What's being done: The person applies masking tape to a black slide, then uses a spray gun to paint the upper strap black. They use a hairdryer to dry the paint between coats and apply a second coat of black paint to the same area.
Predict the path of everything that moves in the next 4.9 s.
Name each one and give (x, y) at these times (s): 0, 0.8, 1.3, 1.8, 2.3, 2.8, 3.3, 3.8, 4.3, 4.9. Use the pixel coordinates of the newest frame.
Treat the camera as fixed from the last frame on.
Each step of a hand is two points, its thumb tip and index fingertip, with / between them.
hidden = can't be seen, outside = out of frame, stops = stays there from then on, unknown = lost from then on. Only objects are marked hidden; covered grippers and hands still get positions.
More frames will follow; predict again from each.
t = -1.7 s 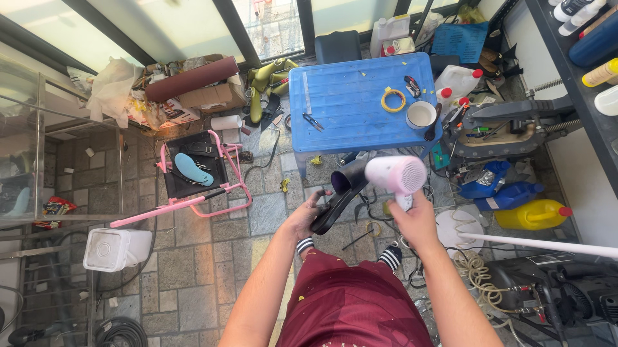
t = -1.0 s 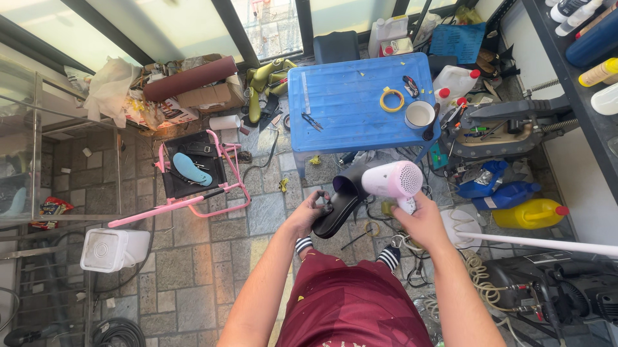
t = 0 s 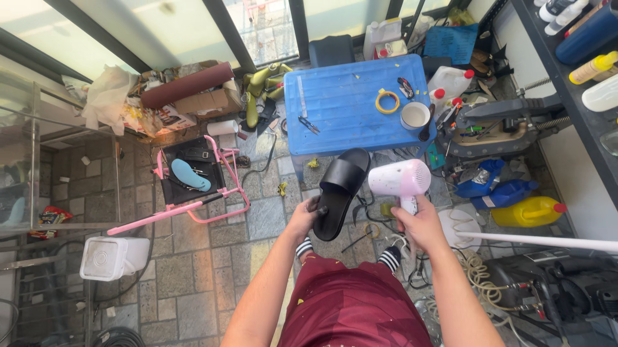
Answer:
black slide sandal: (341, 193) (340, 195) (339, 194) (341, 191) (341, 192) (339, 191) (338, 180) stops
pink and white hairdryer: (402, 180) (398, 182) (399, 180) (410, 177) (385, 192) (392, 184) (381, 186) (386, 183) (383, 179) (394, 178)
left hand: (325, 210)/(325, 197) (324, 212)/(326, 197) (324, 213)/(324, 196) (325, 210)/(326, 194) (325, 211)/(326, 195) (323, 208)/(318, 190) (315, 204)/(316, 184) stops
right hand: (393, 210)/(396, 200) (390, 211)/(391, 199) (393, 209)/(395, 197) (399, 203)/(404, 193) (391, 218)/(388, 204) (389, 206)/(397, 191) (382, 210)/(387, 194) (389, 208)/(389, 191) (384, 205)/(387, 186) (390, 205)/(389, 197)

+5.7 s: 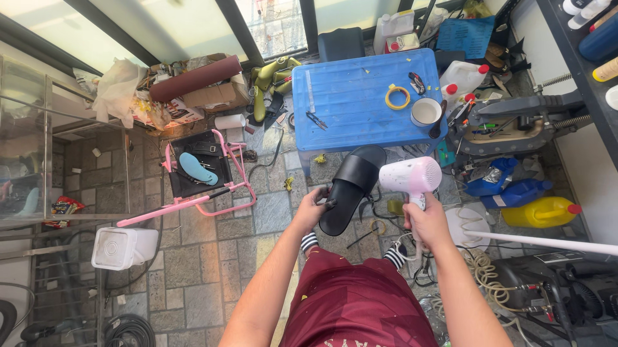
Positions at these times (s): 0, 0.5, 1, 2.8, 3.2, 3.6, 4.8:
black slide sandal: (351, 189) (352, 185) (359, 185) (385, 188) (384, 182) (390, 184) (381, 166)
pink and white hairdryer: (412, 177) (415, 178) (438, 175) outside outside stops
left hand: (334, 203)/(333, 188) (331, 198)/(336, 192) (340, 201)/(345, 191) (362, 208)/(359, 190) (362, 198)/(368, 190) (367, 197)/(373, 194) (355, 185)/(359, 167)
right hand: (406, 205)/(407, 201) (405, 206)/(404, 201) (419, 204)/(422, 193) outside (581, 265)/(603, 273) outside (560, 300)/(572, 299)

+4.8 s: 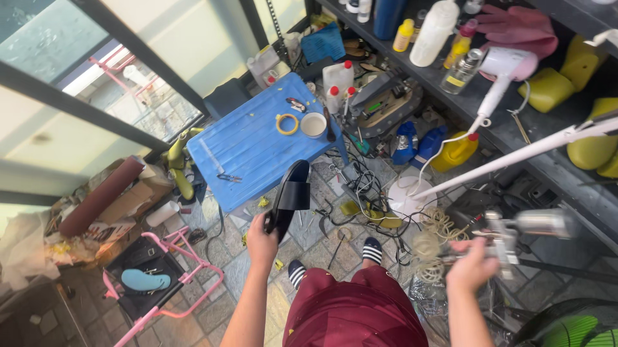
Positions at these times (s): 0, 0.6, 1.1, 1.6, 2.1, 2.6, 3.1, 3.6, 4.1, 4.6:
black slide sandal: (289, 200) (256, 211) (253, 205) (256, 205) (254, 205) (255, 205) (254, 205) stops
metal spray gun with cup: (506, 238) (312, 222) (271, 225) (269, 225) (266, 237) (271, 234) (284, 219) (273, 230) (271, 237) (283, 228)
left hand: (274, 229)/(269, 212) (237, 241)/(236, 227) (237, 238)/(235, 222) (239, 236)/(238, 220) (237, 236)/(236, 220) stops
right hand: (479, 238)/(489, 232) (325, 227)/(322, 228) (288, 223)/(301, 228) (284, 224)/(299, 230) (284, 235)/(293, 245) (286, 231)/(300, 244) (295, 219)/(305, 226) (288, 229)/(300, 233) (287, 235)/(298, 245) (294, 228)/(307, 236)

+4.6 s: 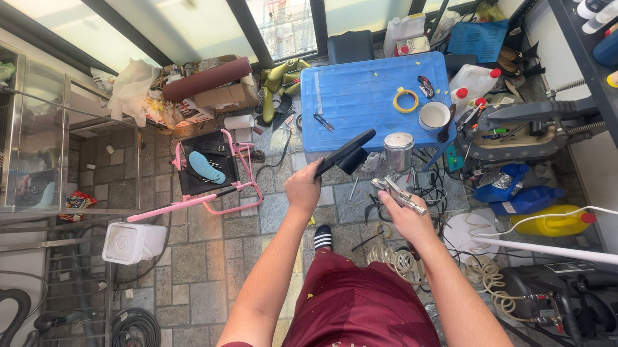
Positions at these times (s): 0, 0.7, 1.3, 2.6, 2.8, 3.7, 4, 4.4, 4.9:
black slide sandal: (345, 156) (345, 157) (345, 157) (348, 160) (347, 160) (348, 160) (347, 163) (348, 163) (349, 169)
metal spray gun with cup: (393, 186) (395, 182) (389, 190) (399, 185) (396, 188) (404, 185) (411, 183) (400, 190) (397, 195)
right hand: (382, 194)/(386, 208) (386, 190)/(390, 199) (378, 197)/(381, 212) (390, 194)/(394, 200) (387, 198)/(389, 202) (392, 193)/(398, 210) (398, 190)/(401, 201) (391, 199)/(394, 204) (386, 204)/(390, 220)

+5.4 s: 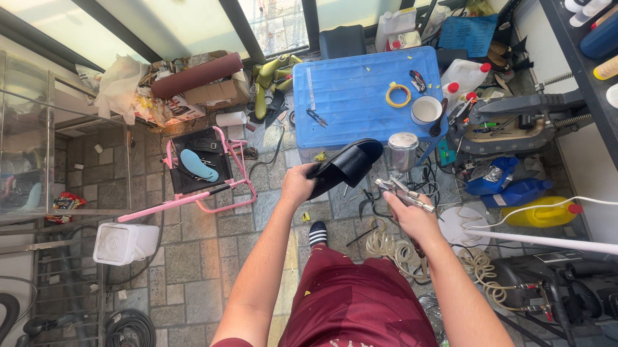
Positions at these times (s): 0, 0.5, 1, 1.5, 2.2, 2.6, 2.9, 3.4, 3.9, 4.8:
right hand: (387, 195)/(394, 214) (394, 188)/(399, 198) (389, 197)/(392, 204) (384, 202)/(391, 219) (396, 193)/(396, 198) (387, 198)/(390, 205) (380, 203)/(385, 215) (385, 202)/(393, 219) (397, 191)/(399, 200) (382, 205)/(384, 215)

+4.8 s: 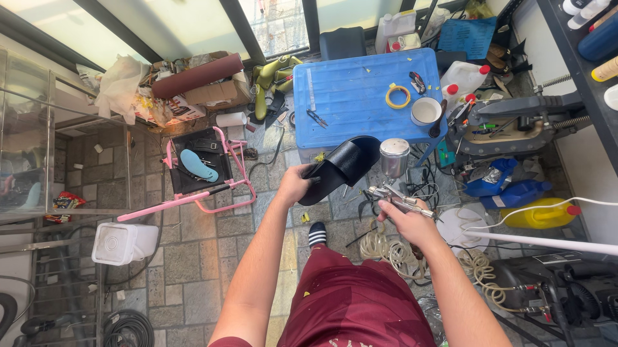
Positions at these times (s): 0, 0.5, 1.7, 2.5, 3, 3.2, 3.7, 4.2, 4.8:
metal spray gun with cup: (391, 193) (404, 182) (386, 189) (394, 187) (404, 182) (401, 182) (391, 188) (389, 191) (401, 183)
right hand: (381, 204)/(383, 214) (393, 192)/(396, 210) (379, 199)/(384, 209) (385, 198)/(392, 218) (393, 191)/(394, 198) (391, 192)/(394, 203) (382, 200)/(387, 211) (379, 201)/(386, 220) (391, 193)/(396, 213)

